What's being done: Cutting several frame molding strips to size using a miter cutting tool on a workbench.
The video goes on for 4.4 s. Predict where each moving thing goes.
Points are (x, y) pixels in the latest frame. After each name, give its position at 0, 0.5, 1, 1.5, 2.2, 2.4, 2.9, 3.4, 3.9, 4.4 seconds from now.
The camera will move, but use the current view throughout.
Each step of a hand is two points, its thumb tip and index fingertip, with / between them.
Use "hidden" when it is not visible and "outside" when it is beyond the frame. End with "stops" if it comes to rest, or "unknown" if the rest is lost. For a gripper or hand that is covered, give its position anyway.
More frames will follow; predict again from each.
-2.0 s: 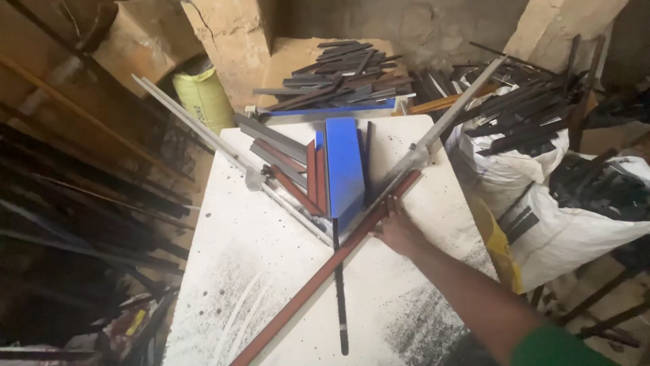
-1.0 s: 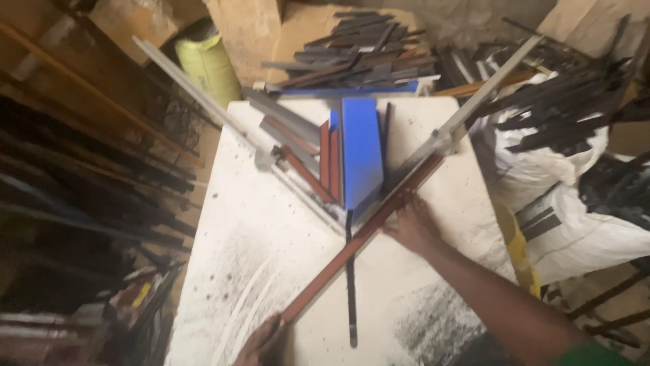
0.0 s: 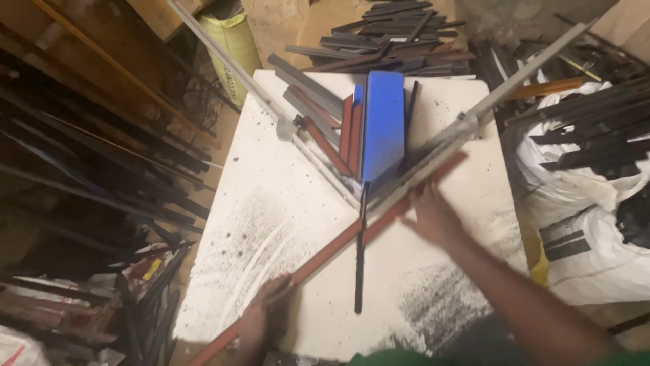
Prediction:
long red-brown molding strip: (300, 276) (345, 275) (361, 246) (331, 246) (299, 290) (335, 288) (358, 245) (339, 245) (331, 253) (334, 289)
short red-brown molding piece: (414, 199) (440, 245) stops
short red-brown molding piece: hidden hidden hidden hidden (416, 244) (444, 234) stops
left hand: (280, 304)/(292, 284) (350, 286)/(362, 268) (290, 316)/(291, 299) (280, 296)/(290, 278) (289, 309)/(299, 291) (333, 295)/(344, 280) (291, 331)/(294, 306) (279, 304)/(289, 284) (276, 298)/(290, 283) (339, 289)/(347, 285)
right hand: (398, 221)/(410, 191) (374, 273)/(383, 243) (399, 216)/(417, 192) (392, 205)/(417, 184) (409, 257)/(420, 235) (383, 280)/(396, 253) (405, 216)/(417, 206) (395, 209)/(422, 184) (393, 213)/(411, 193) (387, 285)/(398, 253)

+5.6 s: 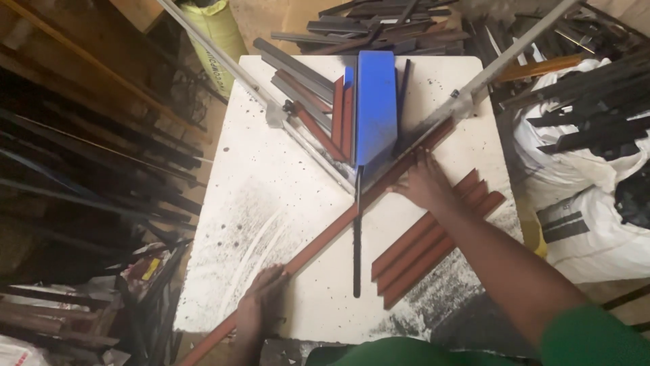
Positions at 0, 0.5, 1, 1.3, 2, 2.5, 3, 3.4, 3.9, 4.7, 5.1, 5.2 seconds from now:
long red-brown molding strip: (329, 235) (291, 280) (338, 263) (350, 236) (323, 238) (288, 289) (340, 250) (346, 231) (324, 242) (319, 279) (348, 243) (350, 238)
short red-brown molding piece: hidden (415, 212) (431, 236) stops
short red-brown molding piece: hidden hidden hidden hidden hidden (416, 221) (428, 229) stops
left hand: (277, 292)/(285, 271) (281, 296)/(289, 281) (343, 269)/(346, 256) (297, 316)/(291, 285) (269, 288)/(283, 274) (283, 300)/(291, 289) (344, 266)/(351, 253) (287, 311)/(288, 281) (279, 280)/(293, 270) (319, 277)/(335, 267) (332, 281)/(336, 266) (307, 290)/(312, 273)
right hand: (388, 190)/(409, 168) (397, 228)/(406, 199) (374, 251)/(387, 221) (400, 206)/(409, 189) (387, 192)/(404, 176) (398, 239)/(406, 213) (379, 232)/(394, 207) (399, 200)/(412, 179) (389, 194)/(411, 171) (389, 256)/(398, 228) (398, 208)/(409, 186) (405, 199)/(415, 186)

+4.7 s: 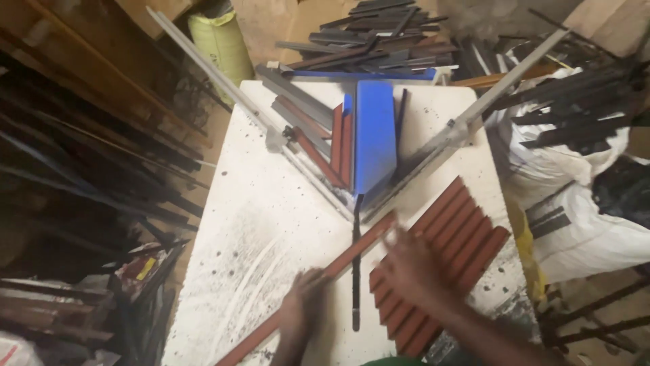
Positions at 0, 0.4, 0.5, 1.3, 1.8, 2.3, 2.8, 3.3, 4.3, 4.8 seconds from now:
long red-brown molding strip: (310, 288) (339, 250) (342, 244) (328, 245) (288, 300) (376, 222) (394, 195) (391, 200) (384, 219) (326, 208)
left hand: (310, 286)/(326, 275) (322, 290)/(327, 274) (297, 299)/(302, 281) (278, 287)/(292, 277) (293, 302)/(304, 289) (327, 261)/(329, 250) (252, 289)/(252, 274) (252, 279)/(250, 269) (353, 296)/(354, 284) (338, 215)/(325, 198)
right hand: (380, 264)/(389, 235) (389, 215)/(400, 193) (396, 206)/(406, 193) (383, 205)/(399, 188) (393, 242)/(403, 217) (375, 236)/(388, 210) (386, 214)/(405, 188) (382, 211)/(405, 192) (438, 214)/(435, 204) (410, 249)/(404, 236)

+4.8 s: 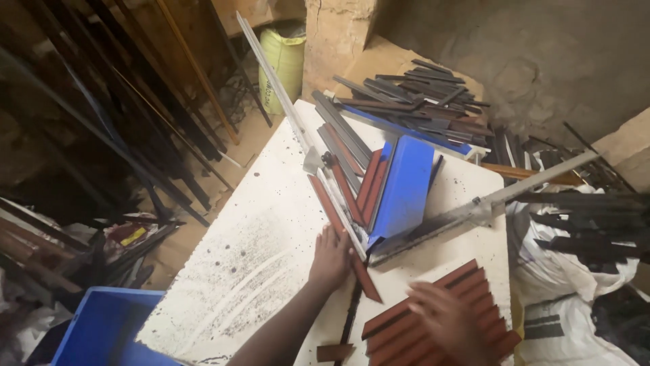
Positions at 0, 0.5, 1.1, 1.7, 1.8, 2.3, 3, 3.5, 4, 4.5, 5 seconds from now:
long red-brown molding strip: (344, 239) (342, 218) (339, 199) (271, 277) (260, 283) (225, 295) stops
short red-brown molding piece: (426, 307) (426, 307) (426, 307) (426, 307) (426, 307) (426, 307) (426, 307) (423, 294) (411, 291) (331, 248) (326, 235)
short red-brown molding piece: (419, 297) (419, 297) (419, 297) (422, 285) (395, 271) (343, 243) (343, 222) (335, 209) (247, 297) (233, 296) (233, 296)
left hand: (350, 249)/(342, 229) (348, 248)/(337, 205) (348, 234)/(339, 195) (298, 297)/(291, 276) (297, 304)/(292, 286) (342, 244)/(331, 224) (346, 247)/(337, 203) (347, 239)/(335, 194) (262, 310)/(266, 295) (341, 257)/(328, 234) (330, 243)/(331, 223)
right hand: (413, 306)/(411, 292) (478, 344)/(473, 322) (473, 301)/(468, 286) (468, 283)/(459, 273) (450, 291)/(443, 278) (424, 340)/(421, 326) outside/(497, 353) (465, 296)/(457, 276) (468, 297)/(460, 278) outside/(405, 360) outside

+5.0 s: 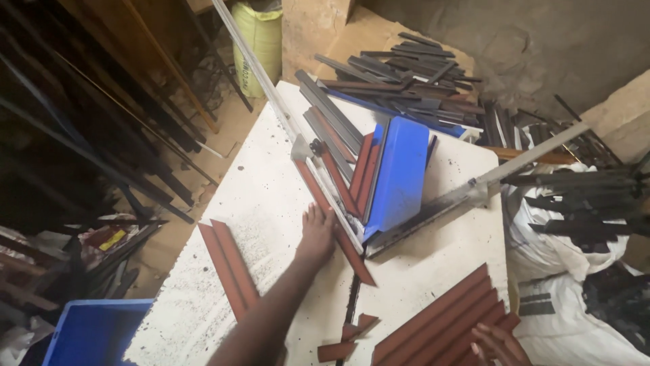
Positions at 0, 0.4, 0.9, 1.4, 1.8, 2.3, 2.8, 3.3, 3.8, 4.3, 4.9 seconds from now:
short red-brown molding piece: (438, 322) (438, 322) (438, 322) (438, 322) (438, 322) (438, 322) (438, 322) (423, 339) (331, 280) (327, 218) (323, 199)
short red-brown molding piece: (430, 310) (430, 310) (438, 322) (425, 307) (339, 273) (338, 223) (332, 211) (302, 245) (230, 277) stops
short red-brown molding piece: (334, 222) (340, 215) (331, 217) (258, 326) (241, 327) stops
left hand: (330, 227)/(329, 207) (344, 242)/(331, 195) (337, 232)/(328, 193) (284, 311)/(267, 280) (344, 272)/(327, 247) (340, 243)/(332, 197) (341, 230)/(329, 187) (327, 245)/(318, 218) (333, 288)/(319, 258) (323, 217)/(322, 198) (337, 223)/(324, 178)
right hand: (472, 364)/(474, 350) (485, 328)/(487, 312) (461, 292)/(455, 271) (464, 295)/(463, 287) (397, 298)/(395, 285) (496, 342)/(496, 328) (496, 339)/(493, 325) (470, 298)/(468, 292) (377, 293)/(376, 286) (484, 329)/(480, 320) (483, 325)/(480, 310)

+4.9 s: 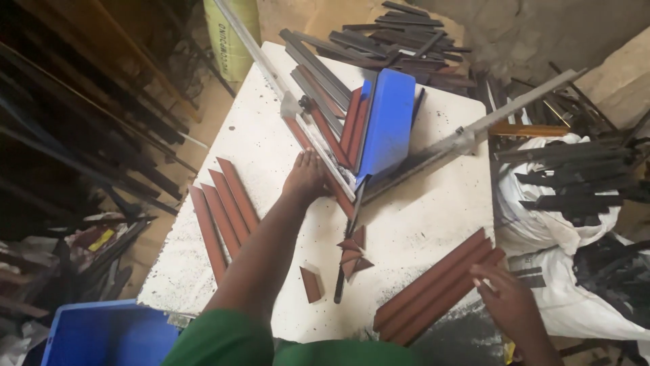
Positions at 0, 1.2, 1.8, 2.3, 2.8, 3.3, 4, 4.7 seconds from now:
short red-brown molding piece: (449, 299) (449, 299) (449, 299) (449, 299) (449, 299) (449, 299) (449, 299) (407, 258)
short red-brown molding piece: (436, 289) (436, 289) (436, 289) (432, 310) (380, 244) (319, 198) (314, 168) (256, 216)
short red-brown molding piece: (429, 278) (330, 216) (326, 177) (315, 175) (256, 235) (247, 225) stops
short red-brown molding piece: (320, 168) (246, 237) stops
left hand: (333, 197)/(318, 153) (332, 225)/(322, 202) (335, 205)/(318, 162) (332, 204)/(316, 162) (284, 262)/(273, 237) (325, 206)/(314, 187) (328, 195)/(316, 160) (279, 243)/(268, 220)
right hand: (480, 281)/(476, 267) (434, 264)/(432, 252) (507, 285)/(508, 272) (479, 280)/(466, 256) (428, 259)/(436, 251) (432, 272)/(430, 261) (478, 301)/(476, 289) (473, 286)/(469, 266)

